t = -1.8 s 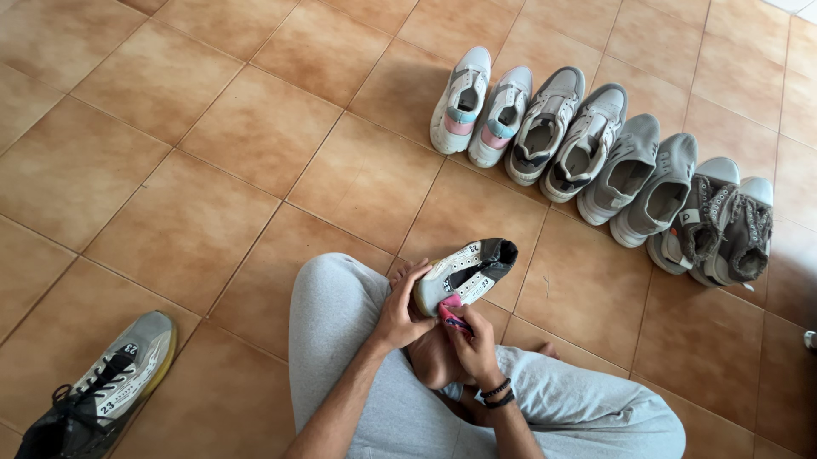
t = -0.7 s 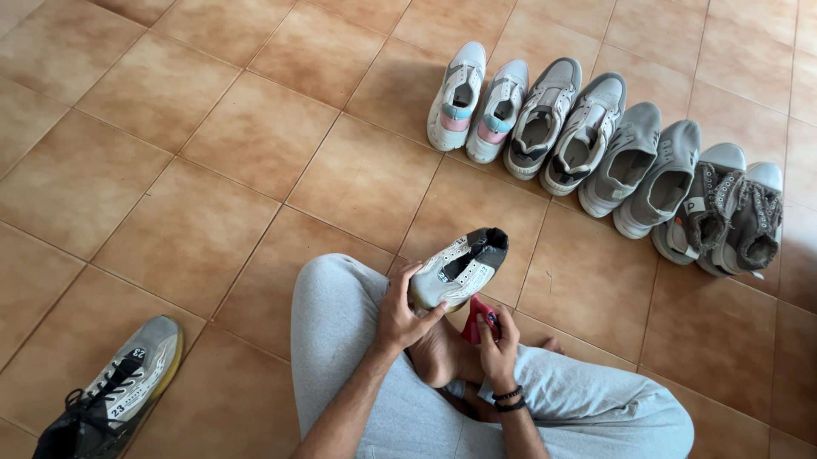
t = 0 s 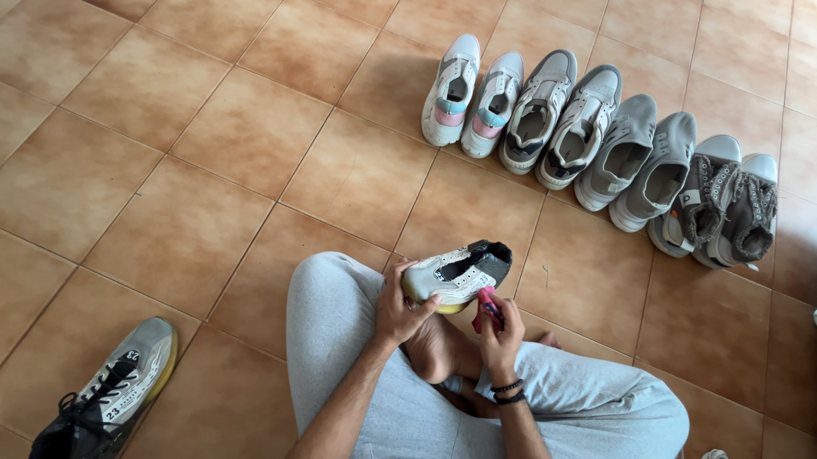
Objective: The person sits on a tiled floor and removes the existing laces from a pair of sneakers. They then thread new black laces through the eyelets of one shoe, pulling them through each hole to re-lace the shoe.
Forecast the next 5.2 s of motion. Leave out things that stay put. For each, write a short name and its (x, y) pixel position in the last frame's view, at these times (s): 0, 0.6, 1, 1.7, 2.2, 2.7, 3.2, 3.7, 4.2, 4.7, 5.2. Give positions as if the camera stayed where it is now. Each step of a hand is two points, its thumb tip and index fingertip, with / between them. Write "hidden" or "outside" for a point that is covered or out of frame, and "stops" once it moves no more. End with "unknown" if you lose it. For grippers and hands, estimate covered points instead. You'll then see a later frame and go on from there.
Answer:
unlaced gray, white and black sneaker: (457, 275) (457, 274) (457, 274) (463, 273) (463, 274) (454, 278) (447, 283) (448, 274) (459, 276) (493, 282) (471, 294)
pink and navy cloth: (488, 307) (483, 302) (481, 302) (455, 299) (460, 299) (461, 296) (466, 300) (457, 287) (454, 300) (523, 313) (520, 310)
left hand: (440, 296)/(414, 262) (440, 296)/(413, 260) (439, 295)/(412, 259) (443, 300)/(418, 260) (442, 300)/(419, 261) (436, 316)/(414, 265) (437, 310)/(407, 269) (435, 294)/(409, 261) (441, 300)/(417, 261) (481, 305)/(466, 274) (502, 296)/(494, 272)
right hand: (485, 310)/(488, 297) (479, 310)/(480, 296) (478, 312)/(479, 297) (454, 306)/(454, 296) (457, 307)/(455, 294) (457, 297)/(459, 291) (466, 295)/(465, 292) (463, 288)/(457, 285) (459, 307)/(452, 298) (523, 307)/(525, 301) (522, 305)/(524, 298)

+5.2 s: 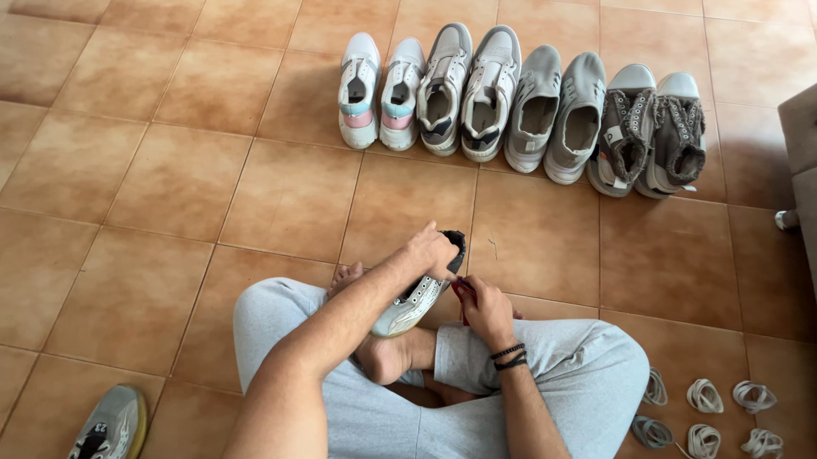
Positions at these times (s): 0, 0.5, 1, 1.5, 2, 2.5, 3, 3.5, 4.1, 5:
unlaced gray, white and black sneaker: (421, 288) (406, 269) (411, 270) (407, 264) (401, 243) (402, 238) (398, 233) (374, 249) (380, 247) (380, 243)
pink and navy cloth: (463, 295) (471, 293) (470, 293) (464, 297) (467, 295) (462, 295) (440, 295) (427, 282) (418, 264) (378, 231)
left hand: (451, 282)/(440, 261) (439, 226)/(432, 228) (439, 236)/(436, 237) (429, 240)/(422, 231) (402, 215)/(394, 217) (412, 223)/(394, 201) (393, 229)/(384, 200) (374, 257)/(357, 226) (377, 245)/(363, 221) (373, 231)/(385, 241)
right hand: (463, 289)/(465, 281) (470, 283)/(472, 275) (470, 286)/(471, 276) (464, 289)/(467, 280) (467, 288)/(467, 279) (463, 291)/(463, 281) (437, 296)/(434, 289) (429, 284)/(425, 279) (414, 265)/(418, 258) (378, 235)/(379, 231)

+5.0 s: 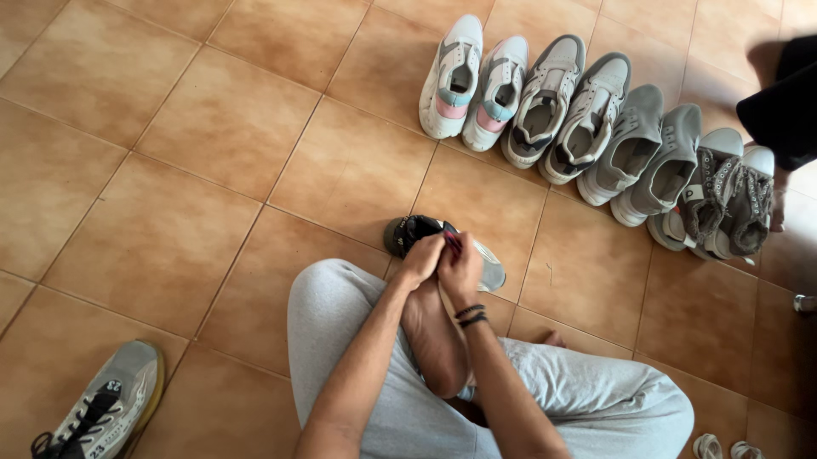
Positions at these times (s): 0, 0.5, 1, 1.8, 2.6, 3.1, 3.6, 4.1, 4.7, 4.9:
unlaced gray, white and black sneaker: (443, 250) (443, 247) (444, 248) (448, 254) (462, 257) (500, 288) (491, 282) (488, 277) (480, 268) (479, 261)
pink and navy cloth: (452, 240) (450, 238) (447, 236) (442, 277) (522, 302) (535, 284) (515, 267) (513, 273) (516, 251) (489, 284)
left hand: (440, 237)/(447, 248) (441, 233)/(446, 242) (436, 236)/(446, 242) (442, 241)/(439, 251) (456, 267)/(459, 262) (512, 290)/(512, 274) (481, 278)/(487, 267) (478, 273)/(481, 260) (466, 263)/(467, 252) (459, 258)/(459, 246)
right hand: (451, 244)/(453, 240) (450, 242)/(452, 237) (447, 240)/(450, 235) (440, 277)/(438, 267) (523, 290)/(526, 283) (531, 281)/(533, 276) (518, 270)/(515, 263) (518, 277)/(514, 268) (518, 256)/(518, 248) (489, 291)/(486, 283)

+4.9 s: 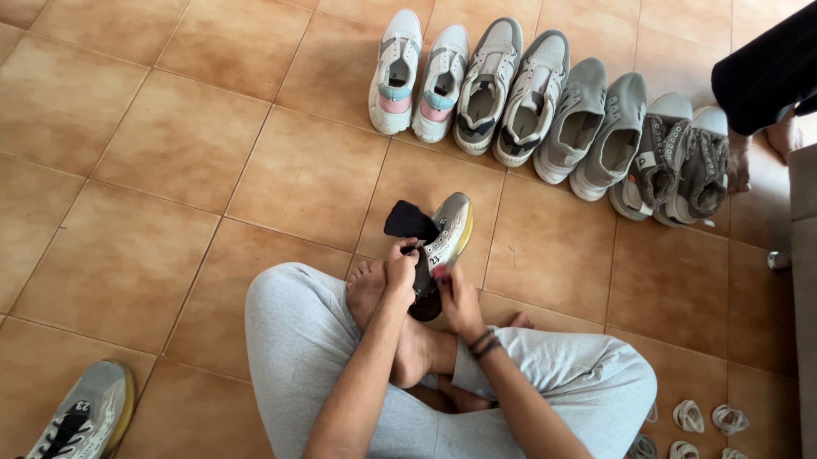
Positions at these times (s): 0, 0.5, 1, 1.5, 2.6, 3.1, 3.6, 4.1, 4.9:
unlaced gray, white and black sneaker: (438, 252) (429, 250) (439, 256) (443, 270) (442, 259) (442, 271) (443, 278) (435, 274) (429, 276)
pink and navy cloth: (442, 274) (442, 264) (468, 291) (453, 297) (436, 319) (450, 316) (451, 327) (492, 281) (449, 280)
left hand: (418, 252)/(417, 240) (411, 251)/(408, 241) (437, 275)/(418, 250) (437, 290)/(434, 269) (430, 259)/(436, 262) (423, 275)/(430, 281) (415, 279)/(431, 278) (444, 286)/(454, 292) (403, 273)/(424, 269)
right hand: (443, 280)/(439, 273) (444, 266)/(442, 259) (467, 279)/(467, 275) (451, 291)/(451, 286) (438, 333)/(432, 326) (440, 332)/(434, 323) (460, 340)/(452, 327) (490, 295)/(488, 281) (448, 295)/(443, 285)

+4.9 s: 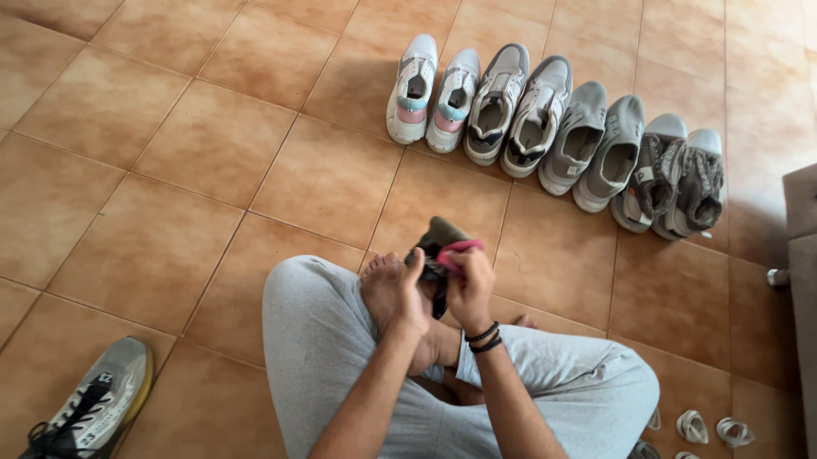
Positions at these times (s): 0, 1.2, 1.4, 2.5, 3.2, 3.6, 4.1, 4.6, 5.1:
unlaced gray, white and black sneaker: (439, 255) (420, 250) (422, 249) (430, 241) (441, 237) (442, 243) (442, 244) (442, 248) (451, 255)
pink and navy cloth: (457, 254) (444, 245) (412, 257) (494, 267) (482, 255) (457, 241) (455, 230) (528, 255) (535, 268)
left hand: (414, 250)/(434, 249) (389, 257)/(397, 256) (383, 254)/(388, 251) (399, 227)/(410, 229) (469, 273)/(456, 253) (450, 235)/(459, 245) (449, 234)/(455, 242) (434, 249)/(435, 234) (432, 259)/(442, 255)
right hand: (456, 268)/(452, 257) (432, 267)/(435, 255) (411, 283)/(407, 269) (497, 271)/(497, 266) (477, 249)/(478, 246) (456, 238)/(456, 233) (456, 234)/(457, 233) (525, 254)/(533, 249) (469, 290)/(477, 266)

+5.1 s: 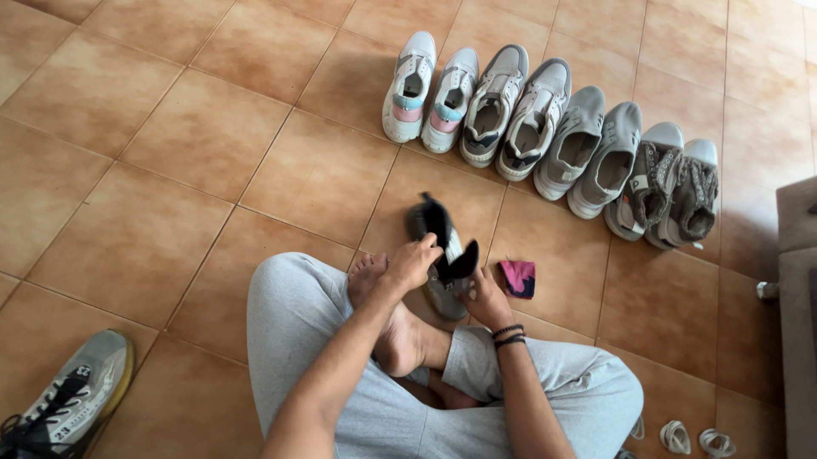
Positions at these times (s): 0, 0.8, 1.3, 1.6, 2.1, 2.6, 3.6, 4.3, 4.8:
unlaced gray, white and black sneaker: (443, 259) (451, 265) (455, 271) (459, 269) (457, 262) (455, 263) (467, 265) (530, 266) (530, 266)
left hand: (423, 263)/(434, 259) (437, 280)/(434, 263) (440, 270)/(447, 250) (443, 259)/(449, 228) (453, 241)/(460, 230) (452, 230)/(456, 215) (455, 242)/(453, 226) outside outside
right hand: (460, 295)/(469, 272) (463, 265)/(473, 263) (467, 270)/(479, 261) (466, 262)/(481, 259) (478, 251)/(475, 237) (483, 244)/(476, 232) (486, 237)/(481, 225) outside outside

